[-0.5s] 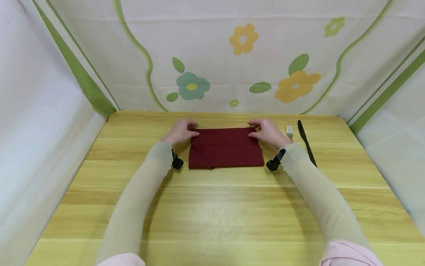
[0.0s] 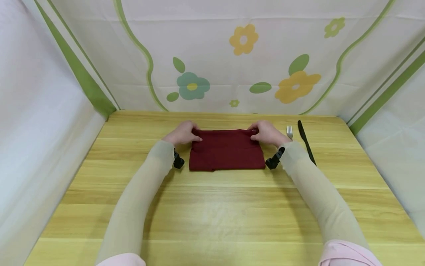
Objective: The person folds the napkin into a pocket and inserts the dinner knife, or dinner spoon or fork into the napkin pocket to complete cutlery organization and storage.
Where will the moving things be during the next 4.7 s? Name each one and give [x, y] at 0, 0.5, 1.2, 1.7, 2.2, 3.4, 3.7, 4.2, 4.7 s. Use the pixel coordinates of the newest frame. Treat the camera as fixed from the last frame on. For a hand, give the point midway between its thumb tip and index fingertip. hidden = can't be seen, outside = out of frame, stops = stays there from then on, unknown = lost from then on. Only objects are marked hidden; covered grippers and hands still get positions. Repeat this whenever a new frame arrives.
dark red cloth napkin: [226, 150] [226, 141] [225, 150] [226, 156] [228, 158] [229, 149] [229, 150] [226, 150] [233, 146]
left hand: [201, 135] [198, 125] [197, 146] [196, 160] [198, 165] [201, 158] [198, 159] [199, 156] [200, 153]
right hand: [250, 134] [254, 127] [256, 144] [258, 159] [261, 160] [259, 158] [259, 159] [239, 154] [207, 158]

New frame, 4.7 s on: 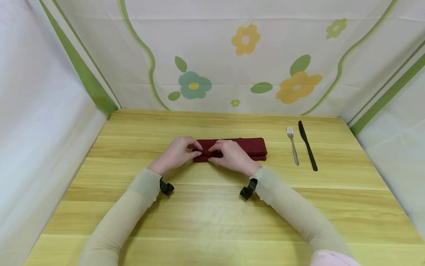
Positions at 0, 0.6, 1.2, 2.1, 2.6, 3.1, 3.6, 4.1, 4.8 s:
dark red cloth napkin: [234, 146] [222, 152] [224, 153] [224, 153] [240, 147] [242, 147] [242, 148] [242, 147] [227, 149]
left hand: [201, 153] [198, 143] [203, 152] [200, 152] [199, 153] [198, 152] [200, 148] [198, 146] [208, 151]
right hand: [208, 157] [214, 147] [216, 144] [210, 150] [208, 152] [207, 154] [209, 152] [208, 150] [235, 154]

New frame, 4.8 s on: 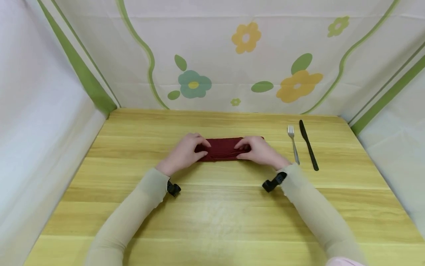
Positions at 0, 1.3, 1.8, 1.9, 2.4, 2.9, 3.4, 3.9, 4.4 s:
left hand: [208, 151] [212, 158] [207, 158] [205, 159] [203, 159] [203, 159] [202, 158] [201, 150] [199, 141]
right hand: [236, 153] [263, 164] [262, 159] [259, 157] [263, 163] [265, 163] [266, 161] [269, 152] [268, 147]

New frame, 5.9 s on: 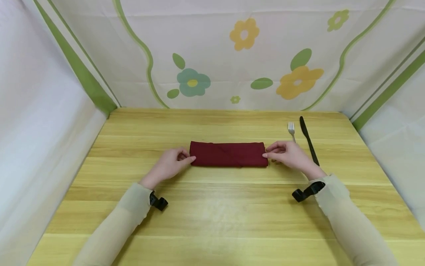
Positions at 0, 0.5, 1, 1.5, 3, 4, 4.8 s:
left hand: [192, 159] [194, 157] [192, 161] [187, 165] [201, 157] [229, 190] [241, 188]
right hand: [266, 153] [265, 158] [265, 159] [265, 158] [266, 144] [245, 147] [235, 134]

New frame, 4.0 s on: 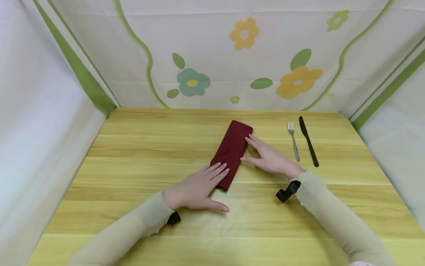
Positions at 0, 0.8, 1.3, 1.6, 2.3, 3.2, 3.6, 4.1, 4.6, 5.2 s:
left hand: [229, 190] [241, 188] [241, 190] [238, 184] unknown
right hand: [244, 147] [235, 134] [235, 133] [240, 133] [281, 134] [297, 138] [295, 138] [294, 138] [293, 136] [291, 130]

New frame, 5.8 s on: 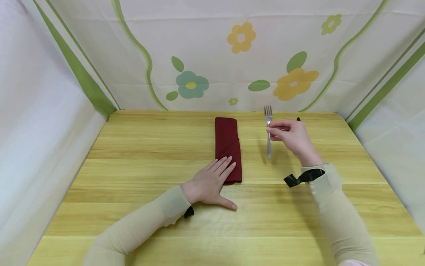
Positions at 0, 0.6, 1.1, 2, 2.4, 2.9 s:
silver fork: [269, 132] [253, 131] [238, 140] [241, 140] [254, 134] [251, 135]
left hand: [236, 186] [239, 161] [237, 154] [241, 157] [241, 172] [239, 180]
right hand: [269, 127] [253, 128] [239, 136] [245, 127] [258, 123] [255, 124]

